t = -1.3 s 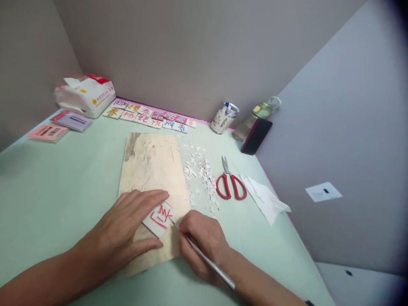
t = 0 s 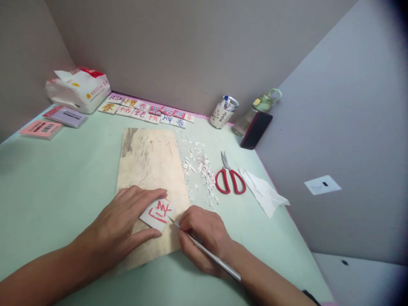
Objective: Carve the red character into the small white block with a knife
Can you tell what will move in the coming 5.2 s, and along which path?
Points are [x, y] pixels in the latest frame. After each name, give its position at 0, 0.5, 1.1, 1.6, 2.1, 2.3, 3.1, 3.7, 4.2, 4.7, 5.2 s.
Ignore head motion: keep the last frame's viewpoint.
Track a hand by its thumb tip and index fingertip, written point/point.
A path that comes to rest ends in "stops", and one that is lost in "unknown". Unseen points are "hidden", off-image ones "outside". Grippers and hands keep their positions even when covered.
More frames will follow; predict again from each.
silver craft knife: [205, 250] [203, 248] [198, 258] [200, 259] [209, 252] [204, 251] [199, 265] [197, 265] [199, 254] [199, 263] [197, 264]
left hand: [159, 223]/[166, 194] [167, 227]/[167, 197] [158, 224]/[167, 206] [161, 224]/[167, 207] [162, 226]/[167, 207] [161, 226]/[167, 207] [160, 225]/[168, 207] stops
right hand: [184, 231]/[187, 243] [183, 227]/[185, 239] [181, 232]/[182, 243] [180, 232]/[185, 250] [188, 230]/[190, 244] [185, 230]/[186, 245] [185, 228]/[186, 250] [182, 232]/[183, 251] [187, 225]/[185, 244] [181, 232]/[183, 249] [180, 231]/[181, 248]

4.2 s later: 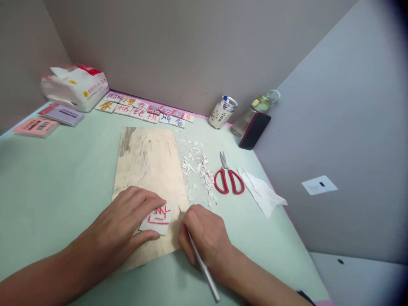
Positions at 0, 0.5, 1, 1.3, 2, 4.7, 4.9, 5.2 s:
small white block with red character: [156, 218] [156, 218] [157, 218] [156, 218] [157, 219] hidden hidden [152, 201]
silver craft knife: [198, 255] [198, 264] [196, 265] [192, 266] [203, 245] [193, 181] [198, 196] [194, 192]
right hand: [186, 225]/[184, 245] [180, 232]/[182, 250] [179, 232]/[180, 249] [176, 233]/[178, 252] [192, 216]/[190, 231] [186, 177]/[183, 184] [187, 177]/[185, 186] [193, 181]/[184, 176]

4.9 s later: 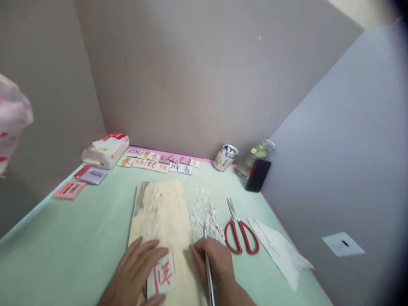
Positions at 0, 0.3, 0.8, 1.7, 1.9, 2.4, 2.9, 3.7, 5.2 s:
small white block with red character: hidden [161, 273] [163, 272] [161, 263] [161, 263] [161, 263] [162, 263] [162, 263] [166, 273]
silver craft knife: [208, 268] [204, 264] [204, 288] [205, 276] [209, 286] [200, 281] [201, 281] [198, 276] [197, 254]
right hand: [197, 243]/[195, 254] [202, 247]/[194, 242] [200, 274]/[187, 260] [204, 279]/[188, 262] [199, 276]/[188, 256] [198, 280]/[187, 275] [198, 281]/[189, 273] [198, 276]/[188, 268] [197, 254]/[191, 255]

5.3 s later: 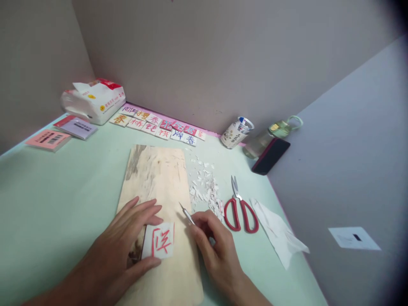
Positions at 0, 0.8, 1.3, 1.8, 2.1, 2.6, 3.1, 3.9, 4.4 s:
silver craft knife: [196, 228] [200, 264] [225, 254] [214, 274] [213, 272] [211, 280] [192, 289] [190, 281] [228, 276]
left hand: [155, 249]/[156, 209] [157, 248]/[155, 213] [157, 248]/[160, 217] stops
right hand: [196, 228]/[190, 228] [199, 264]/[180, 256] [204, 245]/[201, 249] [195, 255]/[192, 264] [193, 255]/[194, 268] [191, 261]/[192, 268] [188, 270]/[182, 284] [187, 276]/[179, 285] [210, 246]/[203, 248]

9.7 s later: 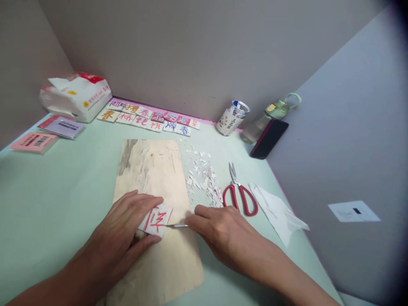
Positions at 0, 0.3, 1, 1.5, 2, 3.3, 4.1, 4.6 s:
silver craft knife: [193, 226] [191, 228] [190, 235] [188, 239] [188, 248] [182, 247] [190, 239] [189, 227]
left hand: [160, 232]/[162, 202] [160, 231]/[162, 201] [160, 232]/[161, 202] [159, 232]/[158, 201] [159, 235]/[157, 202] [153, 235]/[154, 205] stops
right hand: [202, 224]/[195, 237] [198, 227]/[185, 234] [199, 243]/[190, 247] [196, 240]/[190, 249] [183, 247]/[185, 256] [185, 260]/[180, 255] [193, 236]/[192, 249] [179, 226]/[177, 229]

